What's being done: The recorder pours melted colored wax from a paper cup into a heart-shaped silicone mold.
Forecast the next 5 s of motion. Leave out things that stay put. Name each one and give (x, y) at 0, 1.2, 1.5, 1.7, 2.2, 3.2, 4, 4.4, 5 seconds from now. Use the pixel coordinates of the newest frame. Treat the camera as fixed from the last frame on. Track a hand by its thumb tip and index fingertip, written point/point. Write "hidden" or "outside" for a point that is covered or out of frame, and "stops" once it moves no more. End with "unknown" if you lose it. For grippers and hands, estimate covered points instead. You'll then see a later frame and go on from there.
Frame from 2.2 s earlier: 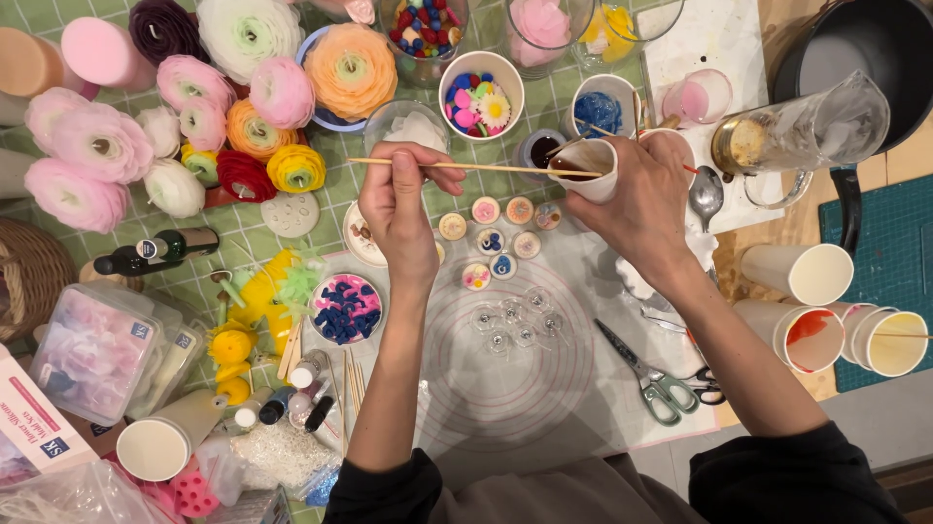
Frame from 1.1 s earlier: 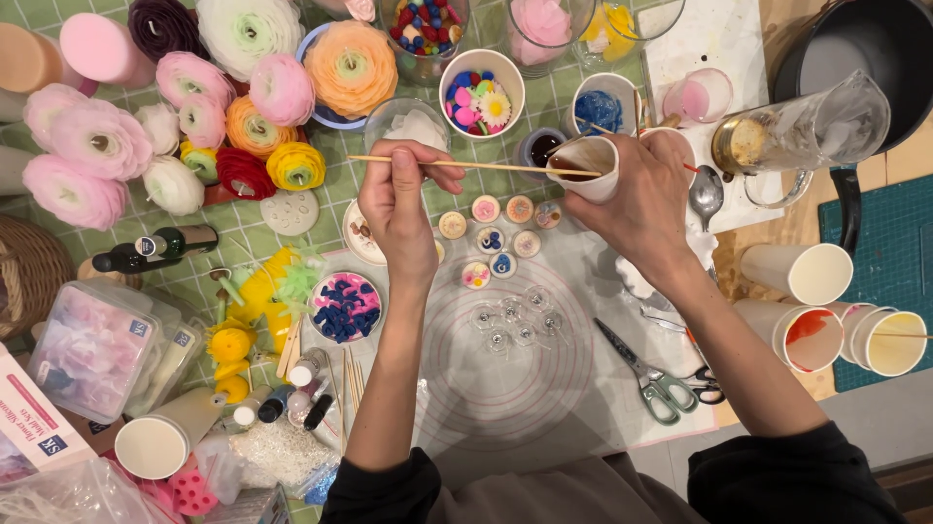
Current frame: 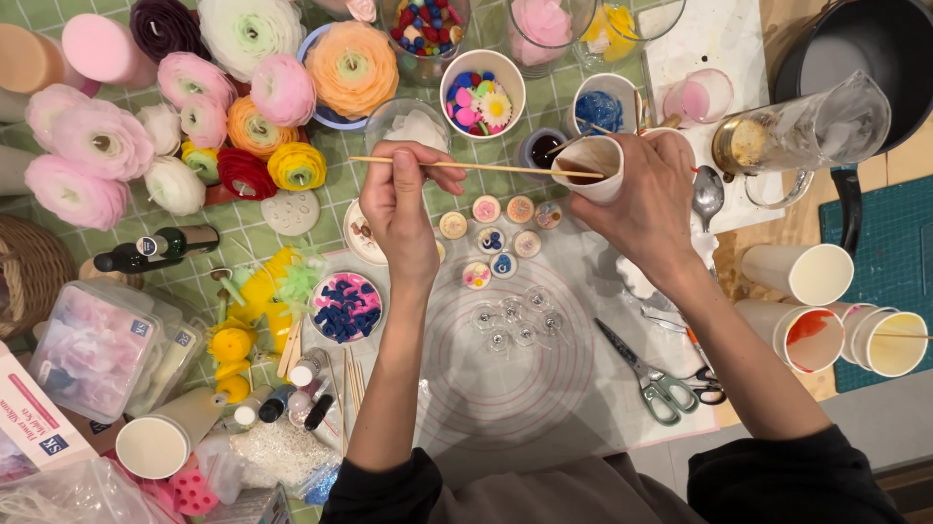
white paper cup with brown wax: (590, 166) (587, 164) (587, 164) (587, 163) (585, 162) (617, 277) outside outside outside
wooden stirring skewer: (475, 166) (473, 166) (473, 166) (473, 166) (471, 166) (496, 307) outside outside outside
left hand: (402, 153)/(429, 159) (401, 153)/(428, 159) (400, 153)/(428, 160) (400, 152)/(429, 160) (400, 152)/(429, 160) (403, 237)/(436, 236) (475, 492)/(476, 492) outside/(476, 475) outside
right hand: (577, 200)/(603, 144) (574, 195)/(600, 142) (575, 193)/(600, 141) (575, 194)/(598, 143) (575, 193)/(598, 144) (580, 273)/(627, 220) (526, 431)/(550, 418) (535, 503)/(550, 463) (516, 523)/(593, 487)

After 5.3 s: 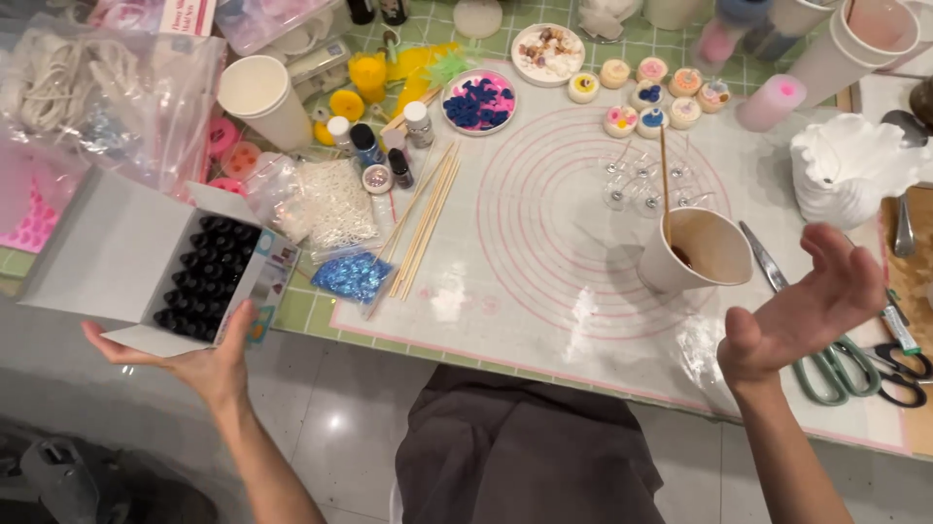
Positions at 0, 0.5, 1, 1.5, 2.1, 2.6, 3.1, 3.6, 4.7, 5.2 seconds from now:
open box of colorant bottles: (192, 277) (276, 99) outside (328, 6) outside stops
clear plastic bag of wicks: (114, 105) (114, 105) (114, 105) (114, 105) (114, 105) (114, 105) (187, 99) (216, 85) hidden hidden
left hand: (249, 303)/(99, 324) (300, 156)/(100, 110) outside (313, 10)/(301, 2) (307, 214)/(313, 197) (190, 175)/(193, 145) (142, 126)/(108, 167) (187, 103)/(129, 101) unknown
right hand: (730, 304)/(867, 250) (478, 238)/(481, 196) (555, 246)/(561, 207) (540, 253)/(538, 216) (546, 249)/(544, 226) (541, 246)/(537, 227) (538, 248)/(533, 231) (527, 246)/(520, 230) (491, 239)/(484, 223) (500, 240)/(493, 223)

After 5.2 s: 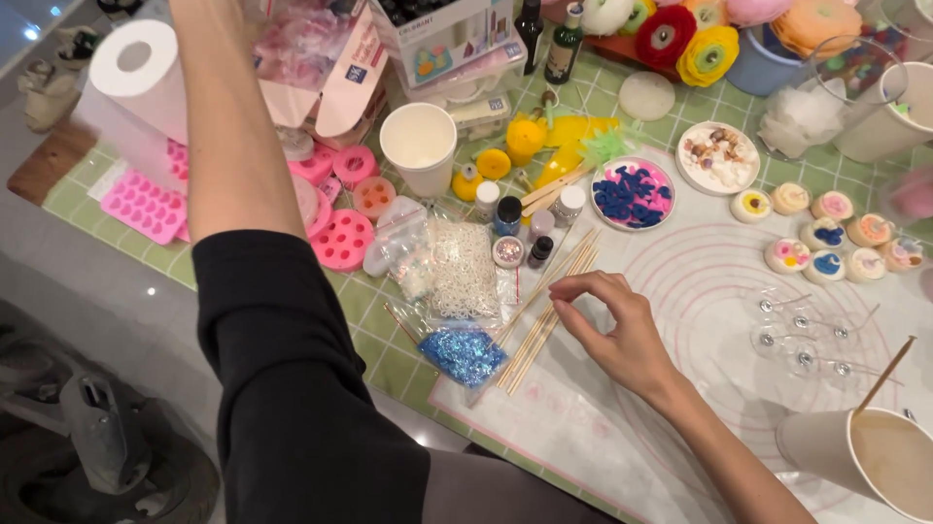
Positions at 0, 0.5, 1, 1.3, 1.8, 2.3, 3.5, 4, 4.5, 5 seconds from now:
pink rectangular silicone mold with heart cavities: (306, 160) (306, 160) (283, 133) (267, 118) (234, 104) (527, 207) (666, 263) (655, 268) (642, 249) (607, 241)
right hand: (558, 311)/(554, 292) (551, 313)/(545, 295) (567, 328)/(561, 311) (577, 334)/(572, 318) (584, 343)/(579, 326) (630, 367)/(629, 348) (776, 432)/(887, 367) (771, 434)/(882, 370) (867, 493)/outside (657, 427)/(669, 399)

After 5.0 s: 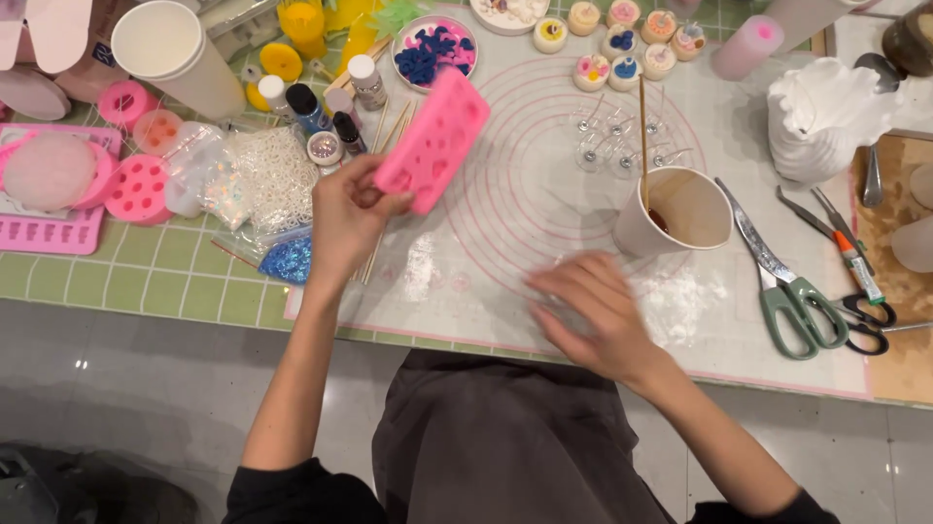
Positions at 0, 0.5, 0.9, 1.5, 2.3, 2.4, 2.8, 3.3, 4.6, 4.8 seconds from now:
pink rectangular silicone mold with heart cavities: (433, 140) (437, 104) (467, 120) (477, 180) (474, 116) (482, 121) (499, 123) (499, 134) (482, 148) (482, 148)
left hand: (407, 194)/(403, 162) (413, 156)/(410, 127) (451, 168)/(446, 149) (453, 240)/(458, 210) (474, 167)/(480, 90) (487, 166)/(485, 93) (501, 156)/(508, 97) (486, 170)/(511, 101) (360, 139)/(325, 112) (359, 142)/(323, 108)
right hand: (537, 309)/(536, 278) (431, 318)/(412, 263) (511, 285)/(493, 268) (530, 222)/(536, 220) (532, 225)/(534, 209) (531, 224)/(534, 212) (530, 225)/(535, 219) (532, 226)/(539, 222) (640, 296)/(703, 292) (680, 279)/(812, 224)

